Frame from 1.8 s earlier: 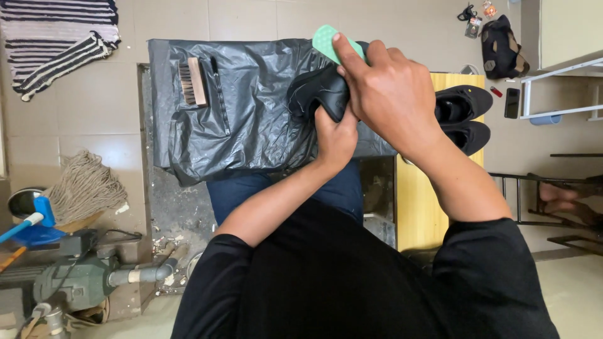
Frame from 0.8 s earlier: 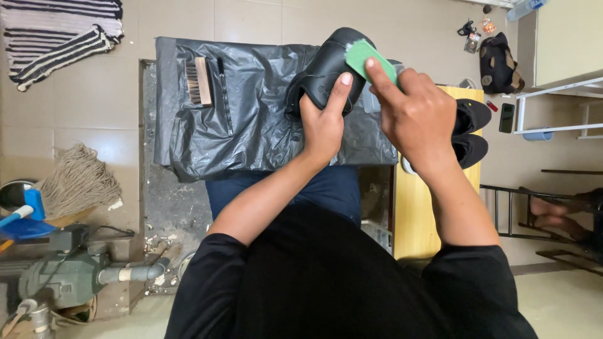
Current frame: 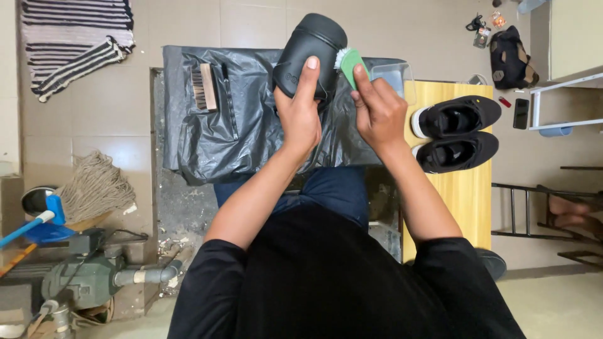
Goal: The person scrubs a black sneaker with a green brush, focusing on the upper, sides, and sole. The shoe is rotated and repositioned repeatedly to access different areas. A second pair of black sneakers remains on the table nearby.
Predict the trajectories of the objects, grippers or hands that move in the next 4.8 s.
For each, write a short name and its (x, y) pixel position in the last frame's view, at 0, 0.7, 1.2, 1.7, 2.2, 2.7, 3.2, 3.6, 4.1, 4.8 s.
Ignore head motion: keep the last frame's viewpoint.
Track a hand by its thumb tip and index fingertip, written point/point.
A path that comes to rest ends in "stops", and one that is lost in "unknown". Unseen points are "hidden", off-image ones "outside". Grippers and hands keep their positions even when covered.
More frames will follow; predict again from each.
black leather sneaker: (309, 58) (271, 62) (261, 62) (262, 64) (263, 67) (264, 75) (262, 79) (261, 78) (259, 87) (254, 88)
green scrub brush: (351, 68) (314, 78) (301, 68) (288, 51) (292, 58) (314, 100) (302, 90) (296, 78) (301, 92) (295, 87)
left hand: (312, 61)/(309, 51) (281, 61)/(272, 59) (260, 66)/(251, 51) (272, 76)/(271, 66) (273, 76)/(271, 67) (277, 86)/(262, 68) (277, 89)/(270, 73) (284, 90)/(278, 73) (282, 98)/(277, 83) (281, 103)/(273, 88)
right hand: (359, 89)/(359, 68) (317, 94)/(319, 77) (304, 86)/(307, 71) (292, 69)/(295, 55) (293, 79)/(294, 59) (316, 114)/(316, 100) (304, 105)/(303, 91) (297, 95)/(295, 80) (305, 109)/(304, 94) (299, 101)/(295, 87)

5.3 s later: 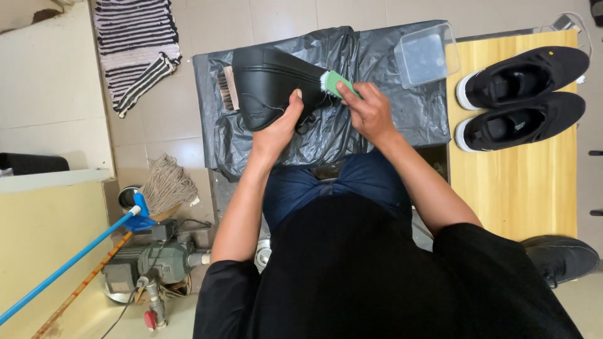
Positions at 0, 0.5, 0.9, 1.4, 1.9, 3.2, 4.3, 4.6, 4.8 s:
black leather sneaker: (273, 85) (273, 87) (272, 90) (278, 87) (276, 89) (266, 93) (262, 93) (270, 93) (269, 100)
green scrub brush: (337, 86) (332, 87) (297, 73) (323, 83) (348, 90) (330, 84) (294, 75) (346, 92) (342, 93)
left hand: (302, 97)/(294, 83) (302, 101)/(294, 88) (310, 99)/(304, 85) (309, 104)/(304, 93) (302, 107)/(293, 94) (294, 102)/(288, 92) (296, 99)/(290, 87) (294, 105)/(290, 99) (291, 113)/(291, 100)
right hand: (344, 99)/(339, 87) (337, 101)/(332, 88) (303, 89)/(297, 77) (325, 96)/(321, 86) (352, 102)/(348, 92) (337, 97)/(329, 85) (308, 90)/(296, 78) (361, 100)/(346, 90) (355, 99)/(342, 89)

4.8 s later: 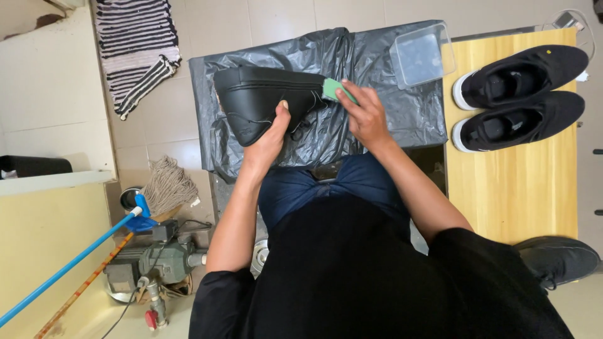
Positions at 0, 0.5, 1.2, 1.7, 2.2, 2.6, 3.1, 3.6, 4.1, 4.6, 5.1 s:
black leather sneaker: (264, 100) (262, 98) (256, 97) (249, 103) (255, 102) (263, 102) (251, 107) (248, 109) (254, 100) (252, 102) (258, 102)
green scrub brush: (337, 91) (323, 84) (311, 82) (266, 78) (288, 76) (330, 80) (286, 83) (276, 86) (317, 81) (322, 82) (333, 80)
left hand: (286, 112)/(286, 100) (288, 98)/(282, 89) (286, 106)/(276, 94) (284, 102)/(277, 89) (295, 118)/(289, 98) (292, 113)/(285, 100) (289, 112)/(282, 99) (287, 106)/(279, 95) (277, 103)/(268, 93) (268, 109)/(263, 102) (289, 115)/(287, 117)
right hand: (351, 97)/(337, 88) (332, 93)/(322, 84) (319, 92)/(308, 85) (289, 84)/(273, 80) (309, 84)/(292, 80) (335, 92)/(328, 84) (302, 96)/(286, 89) (295, 95)/(279, 91) (330, 93)/(315, 88) (337, 92)/(320, 86) (343, 91)/(332, 82)

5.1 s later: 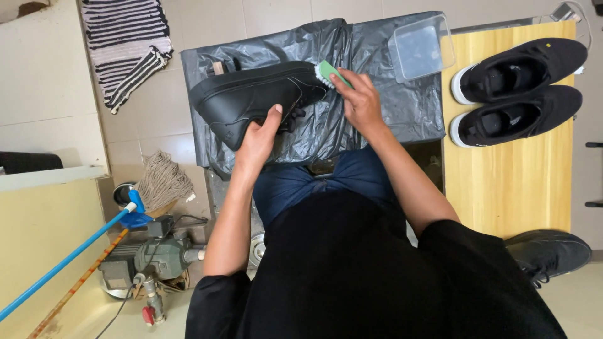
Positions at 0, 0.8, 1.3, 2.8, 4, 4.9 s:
black leather sneaker: (254, 98) (255, 107) (257, 106) (261, 111) (258, 116) (254, 125)
green scrub brush: (330, 75) (312, 75) (323, 74) (314, 70) (323, 74) (278, 108)
left hand: (287, 111)/(283, 113) (285, 109)/(284, 134) (286, 116)/(273, 144) (308, 121)/(292, 135) (286, 132)/(282, 143) (278, 140)/(271, 156)
right hand: (341, 86)/(329, 77) (323, 84)/(310, 77) (341, 80)/(322, 72) (326, 96)/(313, 81) (333, 98)/(320, 79) (302, 122)/(282, 109)

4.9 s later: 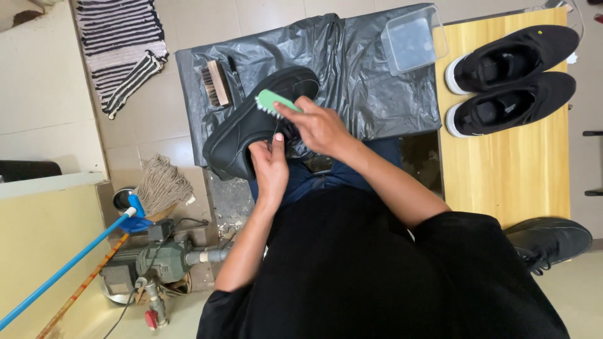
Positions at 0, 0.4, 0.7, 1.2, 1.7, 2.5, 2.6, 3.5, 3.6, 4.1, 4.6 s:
black leather sneaker: (253, 121) (267, 124) (271, 131) (275, 136) (282, 133) (279, 133) (279, 133) (287, 123) (284, 128) (265, 109) (282, 82)
green scrub brush: (276, 104) (315, 76) (278, 120) (286, 120) (333, 81) (326, 82) (297, 115) (277, 150) (283, 141) (343, 75) (351, 103)
left hand: (277, 135)/(271, 152) (300, 141)/(296, 155) (306, 142)/(298, 139) (302, 154)/(308, 146) (313, 155)/(315, 148) (307, 151)/(309, 145) (309, 153)/(311, 146) (311, 156)/(311, 147) (312, 155)/(312, 146) (300, 124)/(283, 122) (276, 105)/(274, 79)
right hand: (300, 117)/(279, 104) (325, 102)/(313, 82) (304, 134)/(283, 120) (307, 140)/(290, 131) (340, 107)/(330, 85) (330, 112)/(322, 91) (313, 138)/(299, 121) (303, 165)/(283, 149) (308, 154)/(290, 141) (353, 92)/(347, 73) (362, 116)/(357, 96)

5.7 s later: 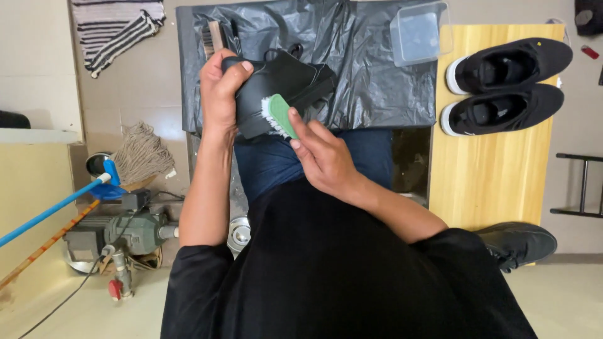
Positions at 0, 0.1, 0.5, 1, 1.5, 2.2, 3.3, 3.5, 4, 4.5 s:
black leather sneaker: (275, 91) (274, 94) (270, 101) (270, 105) (266, 101) (276, 102) (270, 111) (265, 113) (271, 124) (288, 103)
green scrub brush: (280, 116) (283, 114) (311, 88) (331, 76) (279, 106) (272, 109) (308, 90) (295, 104) (313, 106) (344, 62)
left hand: (248, 68)/(234, 78) (245, 69)/(233, 78) (232, 81)/(226, 86) (227, 87)/(222, 93) (227, 87)/(223, 92) (249, 97)/(242, 103) (230, 99)/(224, 107) (223, 103)/(219, 112) (232, 125)/(226, 128) (269, 131)/(255, 136)
right hand: (297, 142)/(296, 112) (301, 134)/(299, 108) (318, 112)/(317, 86) (338, 93)/(335, 77) (297, 128)/(288, 105) (291, 132)/(283, 106) (318, 110)/(314, 88) (308, 122)/(302, 100) (324, 125)/(320, 102) (351, 75)/(350, 59)

